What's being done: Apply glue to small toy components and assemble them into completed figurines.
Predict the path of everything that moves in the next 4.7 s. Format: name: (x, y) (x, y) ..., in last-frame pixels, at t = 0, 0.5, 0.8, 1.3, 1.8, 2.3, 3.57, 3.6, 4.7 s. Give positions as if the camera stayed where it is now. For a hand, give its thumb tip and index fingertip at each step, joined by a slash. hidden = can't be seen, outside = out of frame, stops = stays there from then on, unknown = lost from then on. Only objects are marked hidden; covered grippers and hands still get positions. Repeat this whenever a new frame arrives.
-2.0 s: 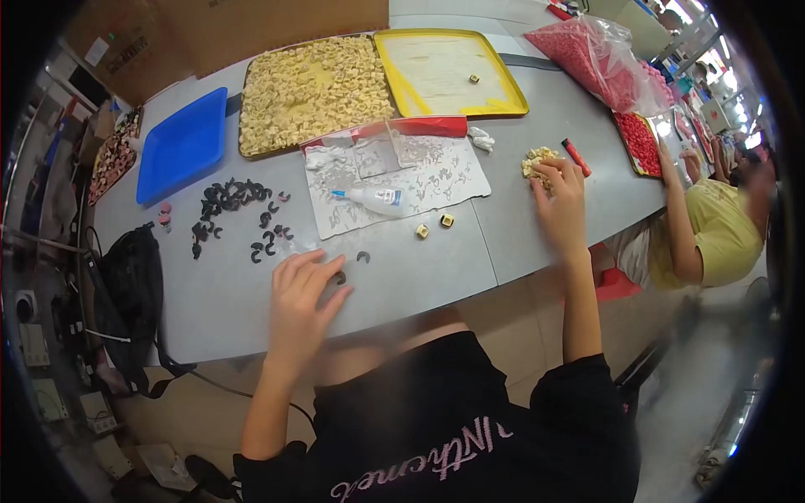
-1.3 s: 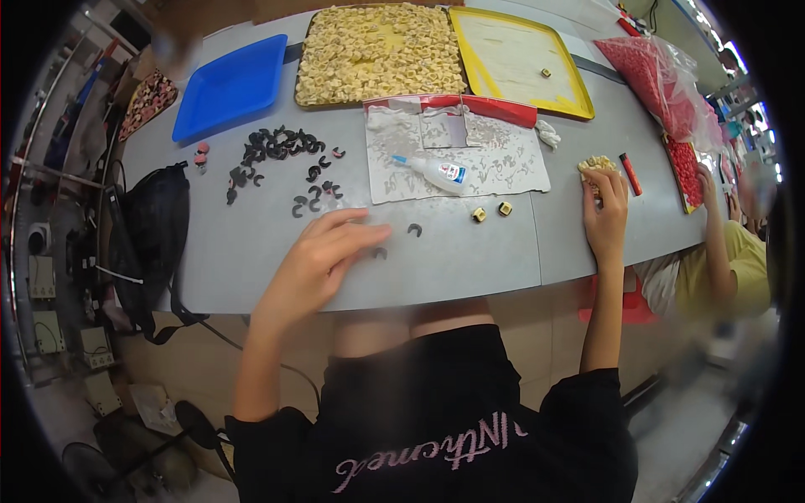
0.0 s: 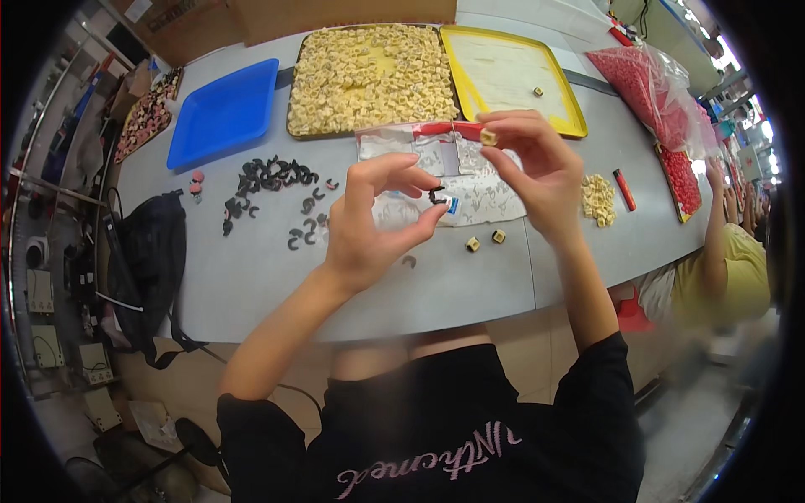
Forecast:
cream toy head piece: (488, 137) (467, 174) (453, 194) (450, 205) (451, 225) (450, 224) (456, 260) (456, 260) (453, 266)
black C-shaped toy hair piece: (435, 195) (425, 199) (430, 211) (431, 215) (439, 226) (443, 234) hidden hidden hidden
left hand: (436, 212)/(411, 157) (433, 212)/(399, 169) (436, 224)/(411, 183) (437, 235)/(403, 192) (443, 241)/(416, 207) (439, 239)/(400, 225) (441, 268)/(423, 264) (442, 270)/(424, 265) (447, 290)/(432, 251)
right hand: (488, 154)/(492, 127) (464, 188)/(464, 162) (456, 210)/(455, 181) (458, 214)/(450, 192) (456, 230)/(454, 213) (450, 234)/(427, 228) (459, 277)/(439, 262) (458, 278)/(439, 263) (465, 288)/(446, 277)

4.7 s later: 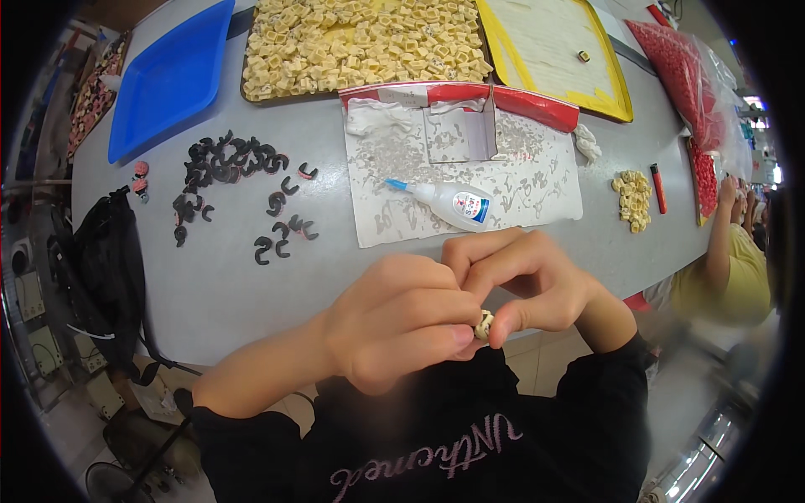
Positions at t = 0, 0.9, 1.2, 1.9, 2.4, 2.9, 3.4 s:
cream toy head piece: (483, 324) (483, 334) (481, 334) (476, 299) (497, 311) (495, 307) (486, 305)
black C-shaped toy hair piece: hidden (472, 339) (470, 339) (462, 303) (487, 318) (483, 311) hidden
left hand: (467, 337)/(467, 337) (468, 336)/(426, 350) (470, 339)/(406, 353) (472, 333)/(412, 239) (482, 334)/(441, 245) stops
right hand: (500, 366)/(470, 326) (486, 360)/(470, 338) (487, 358)/(468, 339) (491, 321)/(487, 266) (478, 340)/(474, 296) (469, 332)/(466, 282) (464, 332)/(468, 288)

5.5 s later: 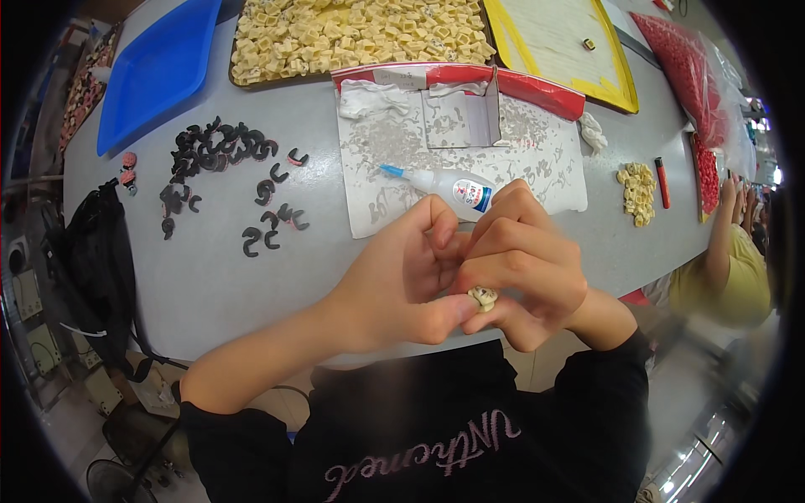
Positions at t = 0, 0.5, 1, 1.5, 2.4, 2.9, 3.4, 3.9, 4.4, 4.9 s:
cream toy head piece: (483, 298) (483, 306) (479, 300) (596, 202) (563, 235) (548, 249) stops
left hand: (471, 314)/(446, 245) (470, 326)/(443, 251) (469, 313)/(440, 246) (410, 243)/(440, 230) (388, 267)/(424, 259) (386, 264)/(421, 253) (389, 260)/(438, 233) (400, 281)/(438, 240) (404, 272)/(442, 230) (415, 250)/(442, 182)
right hand: (461, 322)/(466, 278) (459, 332)/(467, 284) (458, 318)/(461, 280) (577, 209)/(577, 183) (538, 240)/(547, 213) (552, 235)/(561, 210) (587, 232)/(590, 217) (637, 195)/(644, 184) (621, 190)/(618, 178) (637, 152)/(640, 138)

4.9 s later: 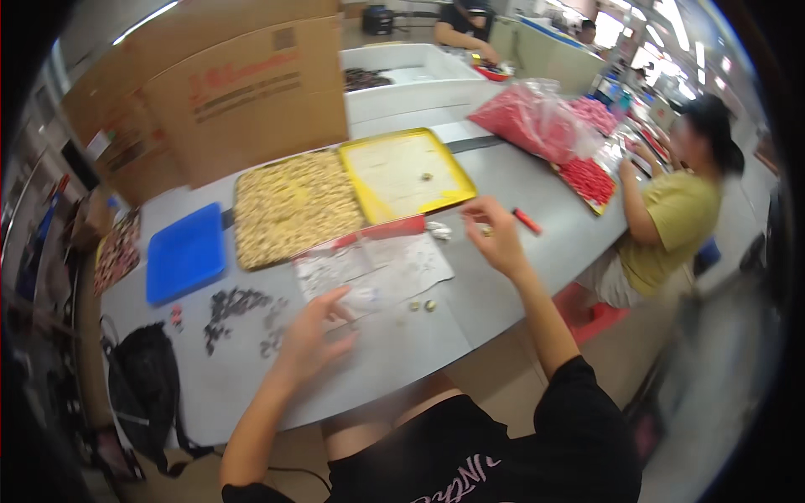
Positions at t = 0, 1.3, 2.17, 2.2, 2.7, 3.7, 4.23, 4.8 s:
cream toy head piece: (485, 229) (358, 297) (362, 305) (362, 306) (364, 307) (372, 333) (370, 322) (373, 323)
black C-shaped toy hair piece: hidden (351, 301) (357, 311) (357, 311) (360, 312) (372, 344) hidden hidden
left hand: (355, 334)/(347, 289) (358, 313)/(333, 286) (364, 319)/(351, 298) (364, 319)/(351, 298) (369, 321)/(338, 289) (380, 363)/(351, 322) (371, 342)/(343, 296) (370, 339)/(341, 309)
right hand: (470, 221)/(467, 213) (362, 299)/(360, 287) (363, 303)/(351, 313) (363, 303)/(352, 313) (366, 310)/(355, 313) (377, 343)/(367, 335) (375, 336)/(352, 310) (368, 336)/(356, 310)

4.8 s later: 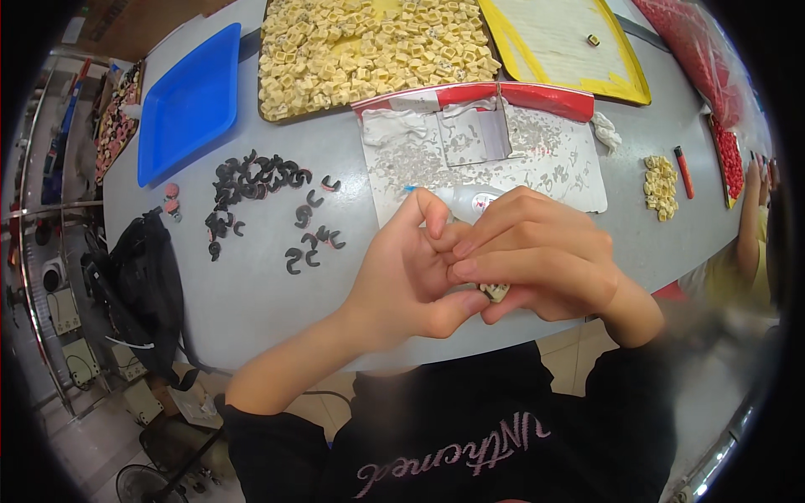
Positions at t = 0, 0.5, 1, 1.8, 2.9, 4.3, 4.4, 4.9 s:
cream toy head piece: (494, 290) (495, 307) (497, 308) (484, 269) hidden hidden hidden hidden
left hand: (477, 312)/(436, 237) (481, 322)/(444, 251) (474, 338)/(434, 252) (479, 289)/(414, 270) (476, 307)/(431, 338) (432, 344)/(424, 340) (447, 291)/(440, 287) (313, 286)/(292, 279)
right hand: (477, 309)/(475, 268) (473, 319)/(483, 281) (473, 337)/(474, 281) (492, 267)/(473, 245) (480, 323)/(464, 306) (576, 102)/(564, 75) (637, 106)/(629, 76) (657, 180)/(653, 160)

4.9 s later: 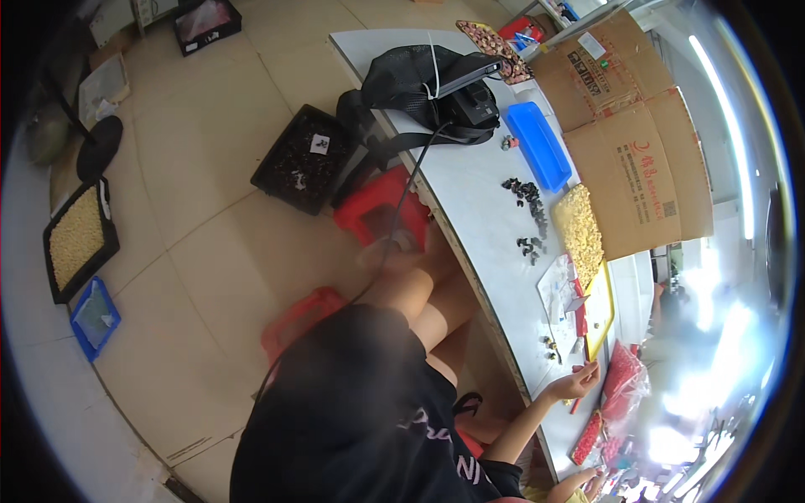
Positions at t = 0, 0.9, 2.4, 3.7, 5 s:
cream toy head piece: hidden hidden (582, 319) (561, 309) (553, 317)
left hand: (447, 243)/(454, 228) (482, 259)/(480, 242) (494, 391)/(515, 383) (548, 314)/(562, 302) (552, 314)/(553, 314)
right hand: (592, 357)/(592, 354) (589, 365)/(586, 364) (580, 320)/(579, 314) (557, 315)/(576, 300) (547, 318)/(559, 309)

